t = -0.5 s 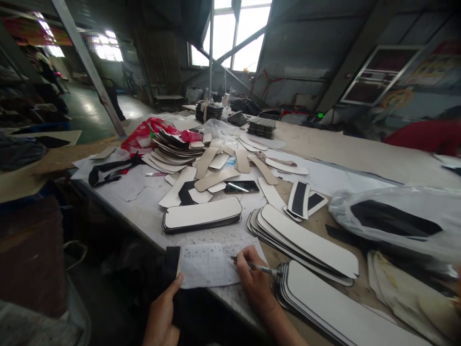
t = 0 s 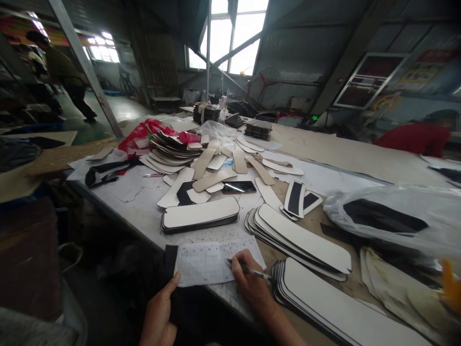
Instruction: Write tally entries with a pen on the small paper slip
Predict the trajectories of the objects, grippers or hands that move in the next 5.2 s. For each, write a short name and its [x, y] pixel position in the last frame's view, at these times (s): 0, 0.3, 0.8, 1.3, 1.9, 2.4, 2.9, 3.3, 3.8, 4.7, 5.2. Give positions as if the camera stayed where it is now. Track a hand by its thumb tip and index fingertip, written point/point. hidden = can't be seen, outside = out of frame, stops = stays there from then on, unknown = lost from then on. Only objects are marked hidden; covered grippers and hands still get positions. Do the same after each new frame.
ballpoint pen: [251, 271] [250, 270] [250, 275] [248, 275] [250, 274] [250, 275] [249, 275] [248, 272] [247, 284] [250, 273] [251, 273]
right hand: [236, 259]/[236, 267] [234, 259]/[235, 267] [234, 262]/[233, 270] [233, 263]/[232, 269] [232, 261]/[232, 267] [233, 263]/[233, 269] [232, 261]/[231, 268] [233, 259]/[233, 267] [230, 269]/[228, 269] [233, 261]/[231, 266] [235, 260]/[234, 263]

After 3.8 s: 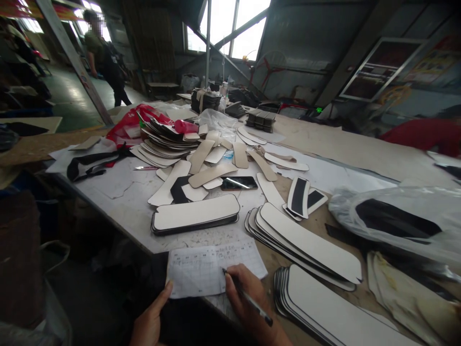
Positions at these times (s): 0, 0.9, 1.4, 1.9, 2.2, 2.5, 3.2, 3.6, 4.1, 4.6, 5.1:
ballpoint pen: [247, 297] [250, 285] [252, 285] [213, 293] [199, 279] [197, 279] [198, 279] [199, 276] [256, 278] [253, 262] [260, 268]
right hand: [228, 279]/[225, 279] [231, 270]/[229, 275] [233, 270]/[232, 272] [193, 281]/[191, 283] [183, 272]/[183, 277] [181, 273]/[180, 277] [181, 272]/[181, 277] [182, 271]/[181, 275] [233, 265]/[231, 273] [238, 251]/[238, 261] [243, 255]/[243, 268]

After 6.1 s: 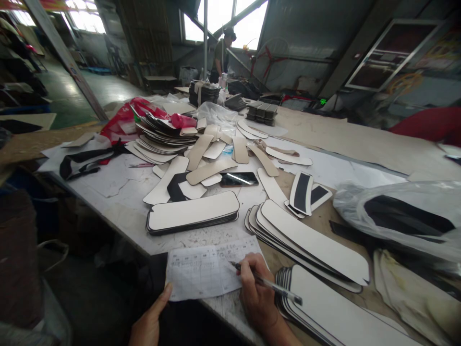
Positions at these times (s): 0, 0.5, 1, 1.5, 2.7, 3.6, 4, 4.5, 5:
ballpoint pen: [265, 282] [243, 271] [244, 268] [244, 267] [246, 265] stops
right hand: [246, 265]/[242, 274] [227, 259]/[226, 265] [227, 258]/[226, 264] [228, 257]/[227, 264] [231, 254]/[228, 260] stops

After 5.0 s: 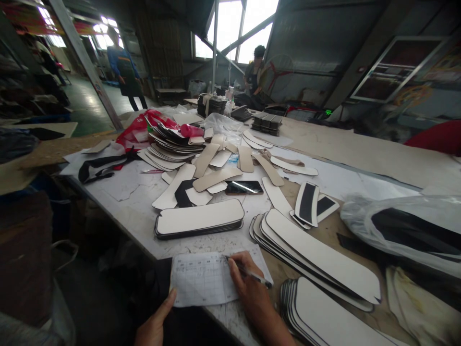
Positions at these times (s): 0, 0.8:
ballpoint pen: [249, 271] [268, 280]
black fabric piece: [161, 280] [159, 269]
left hand: [178, 284]/[174, 289] [174, 282]/[171, 280]
right hand: [233, 261]/[231, 265] [253, 263]/[248, 266]

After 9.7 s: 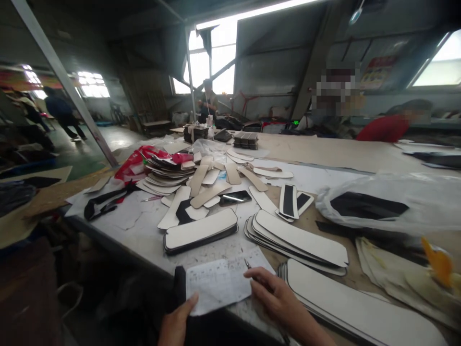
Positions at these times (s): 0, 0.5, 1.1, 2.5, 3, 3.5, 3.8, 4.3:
ballpoint pen: [252, 273] [279, 281] [265, 269] [262, 268] stops
small white tally paper slip: [228, 281] [226, 280] [222, 275] [223, 272] [222, 274] stops
black fabric piece: [179, 287] [178, 287] [174, 281] [173, 284] [196, 298] [222, 314] [239, 324] [241, 325]
left hand: [197, 294]/[199, 298] [198, 294]/[199, 295] [193, 287]/[195, 291] [191, 287]/[188, 290] [167, 323]/[171, 328] outside/[239, 299] [224, 335]/[224, 292] [224, 339]/[224, 293]
right hand: [250, 282]/[244, 280] [265, 274]/[259, 272] [246, 264]/[244, 267] [247, 259]/[249, 270] [246, 260]/[248, 270] [246, 260]/[247, 269] [247, 261]/[248, 270] [245, 262]/[247, 273]

